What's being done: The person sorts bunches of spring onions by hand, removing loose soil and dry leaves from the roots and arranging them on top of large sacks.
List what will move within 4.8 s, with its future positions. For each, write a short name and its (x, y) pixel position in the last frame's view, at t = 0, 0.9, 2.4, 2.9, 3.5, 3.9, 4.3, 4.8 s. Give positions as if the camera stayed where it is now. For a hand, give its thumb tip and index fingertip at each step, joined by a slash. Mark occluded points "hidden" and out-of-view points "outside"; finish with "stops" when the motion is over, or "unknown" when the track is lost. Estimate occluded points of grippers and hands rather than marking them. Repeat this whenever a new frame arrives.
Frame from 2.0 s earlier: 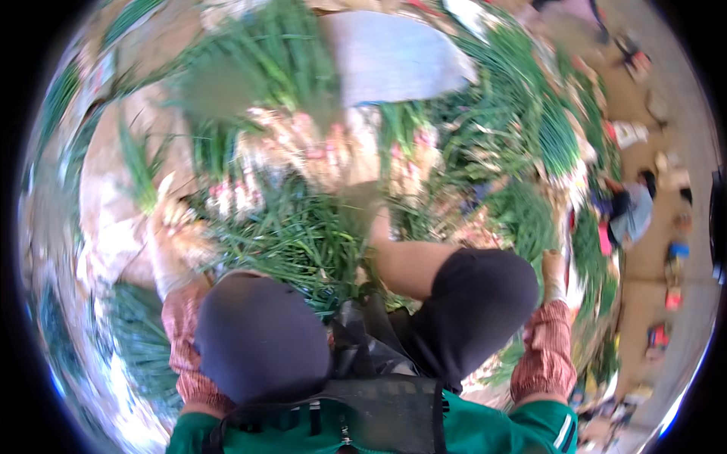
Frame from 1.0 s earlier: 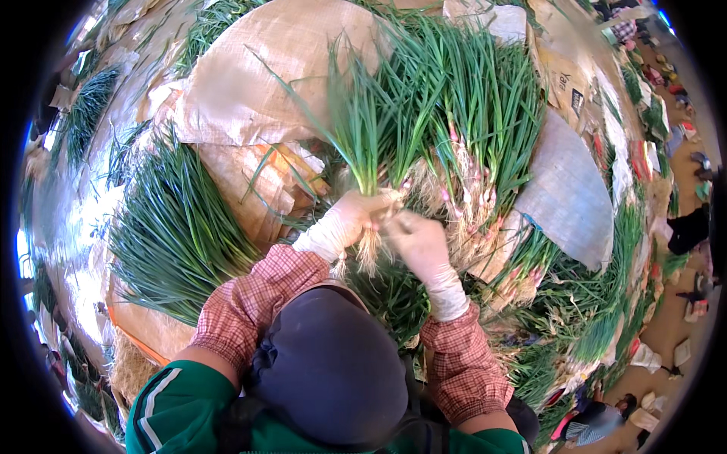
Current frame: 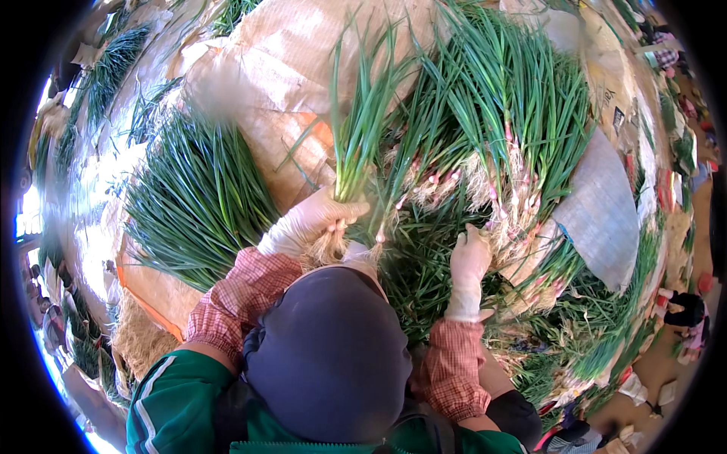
bunch of cleaned spring onions: (351, 170) (361, 173) (396, 168) (404, 176) (419, 167) (419, 172) (433, 165) (381, 141)
left hand: (370, 207)/(367, 209) (376, 208)/(372, 208) (409, 210)/(406, 214) (416, 223)/(412, 224) (439, 205)/(436, 207) (428, 209)/(432, 206) (454, 208)/(452, 212) (397, 170)/(410, 162)
right hand: (456, 229)/(461, 227) (399, 186)/(394, 194) (416, 192)/(411, 196) (432, 195)/(427, 199) (449, 215)/(442, 219) (445, 191)/(436, 195) (481, 178)/(477, 179) (489, 137)/(492, 146)

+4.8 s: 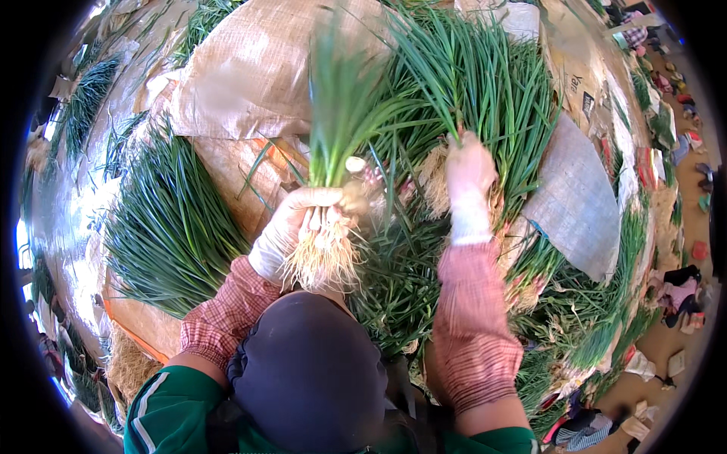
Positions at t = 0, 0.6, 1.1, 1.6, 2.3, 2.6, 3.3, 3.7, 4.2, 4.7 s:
bunch of cleaned spring onions: (331, 161) (371, 174) (372, 181) (350, 182) (430, 210) (383, 168) (402, 175) (382, 166) (401, 179) (394, 180)
handful of pink-bulbed spring onions: (538, 261) (538, 261) (538, 261) (538, 261) (538, 261) (544, 204) (519, 171) (526, 188) stops
left hand: (348, 189)/(364, 179) (402, 221)/(393, 226) (392, 231)/(393, 226) (358, 214)/(365, 208) (438, 252)/(438, 250) (410, 208)/(417, 187) (422, 220)/(426, 218) (407, 203)/(419, 197) (414, 223)/(417, 217) (400, 216)/(413, 220)
right hand: (452, 143)/(457, 152) (433, 201)/(423, 207) (407, 182)/(397, 187) (539, 281)/(533, 268) (496, 298)/(497, 282) (533, 279)/(529, 267) (505, 203)/(501, 201) (387, 305)/(387, 296) (423, 237)/(424, 235) (415, 200)/(410, 196)

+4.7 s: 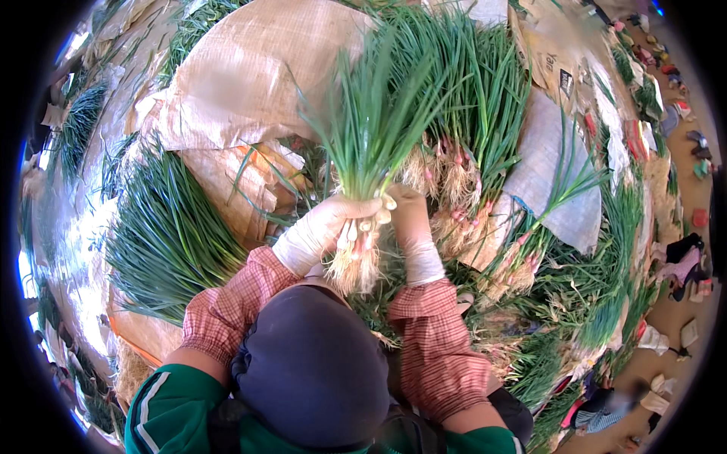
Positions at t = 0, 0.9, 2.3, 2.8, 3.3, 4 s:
bunch of cleaned spring onions: (363, 168) (351, 162) (347, 168) (355, 164) (324, 135) (342, 144)
single thin spring onion: hidden hidden (380, 179) (422, 162) (591, 399) hidden
left hand: (372, 201)/(387, 205) (379, 203)/(374, 201) (368, 201)/(376, 192) (369, 200)/(369, 197) (332, 150)/(344, 143) (357, 158)/(371, 150)
right hand: (391, 188)/(387, 185) (398, 204)/(401, 209) (388, 211)/(380, 214) (437, 215)/(431, 214) (557, 405)/(559, 403) (464, 156)/(469, 158)

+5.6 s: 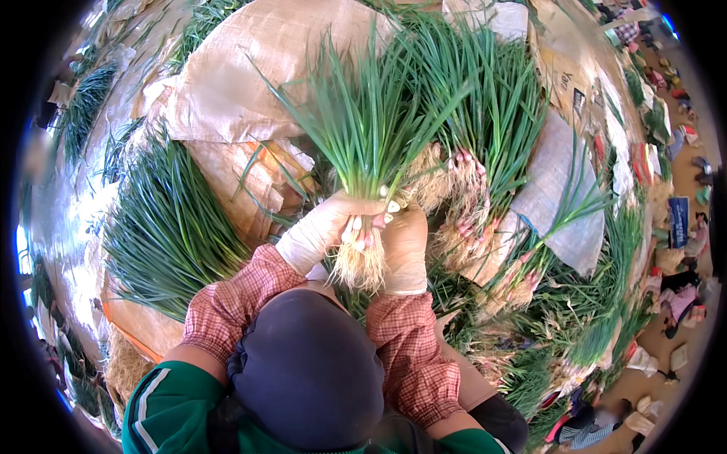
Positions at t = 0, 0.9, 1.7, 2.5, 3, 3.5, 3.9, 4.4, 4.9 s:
bunch of cleaned spring onions: (366, 168) (342, 161) (329, 164) (357, 178) (358, 182) (358, 180) (362, 185) (347, 171) (300, 127)
single thin spring onion: hidden hidden hidden hidden hidden (388, 188) (403, 201) (583, 309) hidden
left hand: (365, 204)/(374, 196) (375, 194)/(375, 190) (350, 197)/(350, 186) (369, 216)/(378, 213) (372, 221)/(378, 220) (366, 221)/(377, 220) (375, 224)/(384, 220) (337, 178)/(358, 180) (322, 140)/(339, 125)
right hand: (384, 193)/(376, 188) (436, 179)/(444, 181) (389, 190)/(387, 196) (396, 238)/(388, 235) (392, 204)/(383, 203) (390, 216)/(389, 221) (387, 240)/(398, 239) (565, 350)/(561, 349) (529, 289)/(531, 278)

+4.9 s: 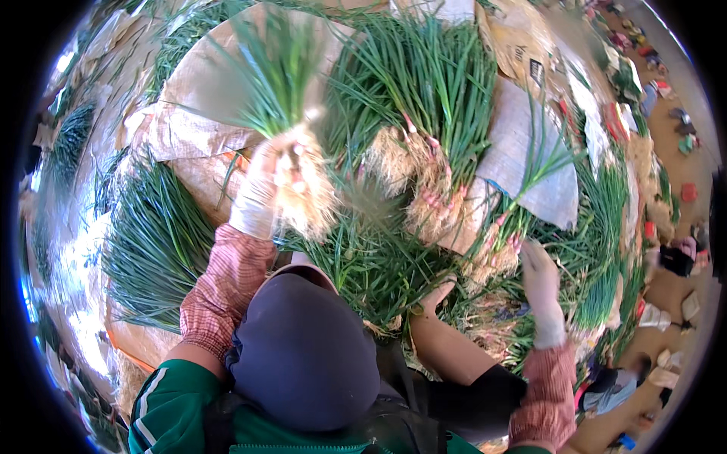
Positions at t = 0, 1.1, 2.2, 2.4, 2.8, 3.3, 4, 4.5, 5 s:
bunch of cleaned spring onions: (282, 123) (317, 152) (315, 156) (290, 147) (308, 147) (328, 153) (338, 159) (335, 153) (338, 152)
left hand: (301, 130)/(316, 118) (339, 173)/(342, 170) (325, 174)/(342, 163) (300, 164)/(316, 151) (321, 166)/(334, 161) (345, 180)/(354, 176) (354, 187)/(363, 183) (346, 175)/(359, 174) (350, 175)/(367, 173)
right hand: (525, 254)/(525, 243) (390, 182)/(377, 184) (415, 145)/(419, 146) (416, 142)/(420, 143) (411, 171)/(409, 173) (416, 169)/(420, 171) (377, 196)/(379, 185) (428, 146)/(434, 154) (429, 137)/(437, 152)

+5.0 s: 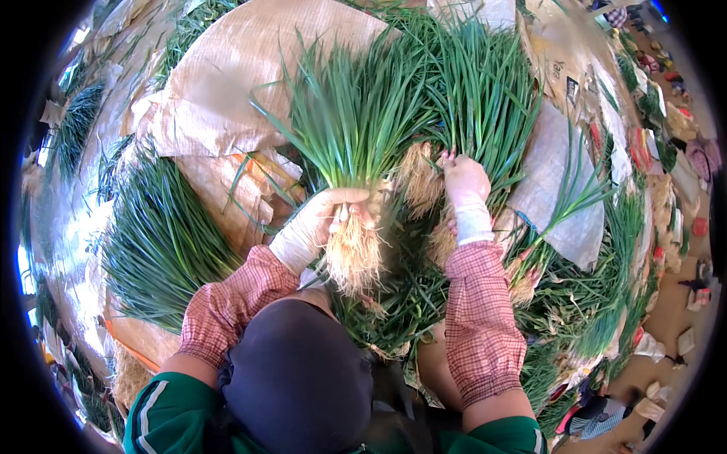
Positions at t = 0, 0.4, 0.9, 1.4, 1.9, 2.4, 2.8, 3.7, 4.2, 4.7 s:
bunch of cleaned spring onions: (351, 166) (356, 176) (362, 182) (368, 182) (357, 181) (363, 179) (360, 182) (343, 176) (348, 178) (354, 181)
small clump of untrimmed spring onions: hidden hidden hidden hidden hidden hidden (462, 153) (463, 156) (447, 172) (421, 168)
left hand: (363, 195)/(381, 192) (369, 208)/(381, 208) (376, 209)/(392, 209) (386, 217)/(394, 212) (362, 209)/(381, 207) (371, 215)/(385, 216) (363, 213)/(369, 228) (347, 201)/(369, 199) (353, 213)/(375, 202) (354, 221)/(373, 216)
right hand: (452, 155)/(457, 171) (397, 188)/(390, 188) (448, 206)/(451, 209) (401, 217)/(398, 217) (408, 221)/(398, 217) (408, 218)/(412, 223) (420, 212)/(414, 203) (456, 187)/(450, 192) (450, 211)/(445, 215) (394, 199)/(398, 202)

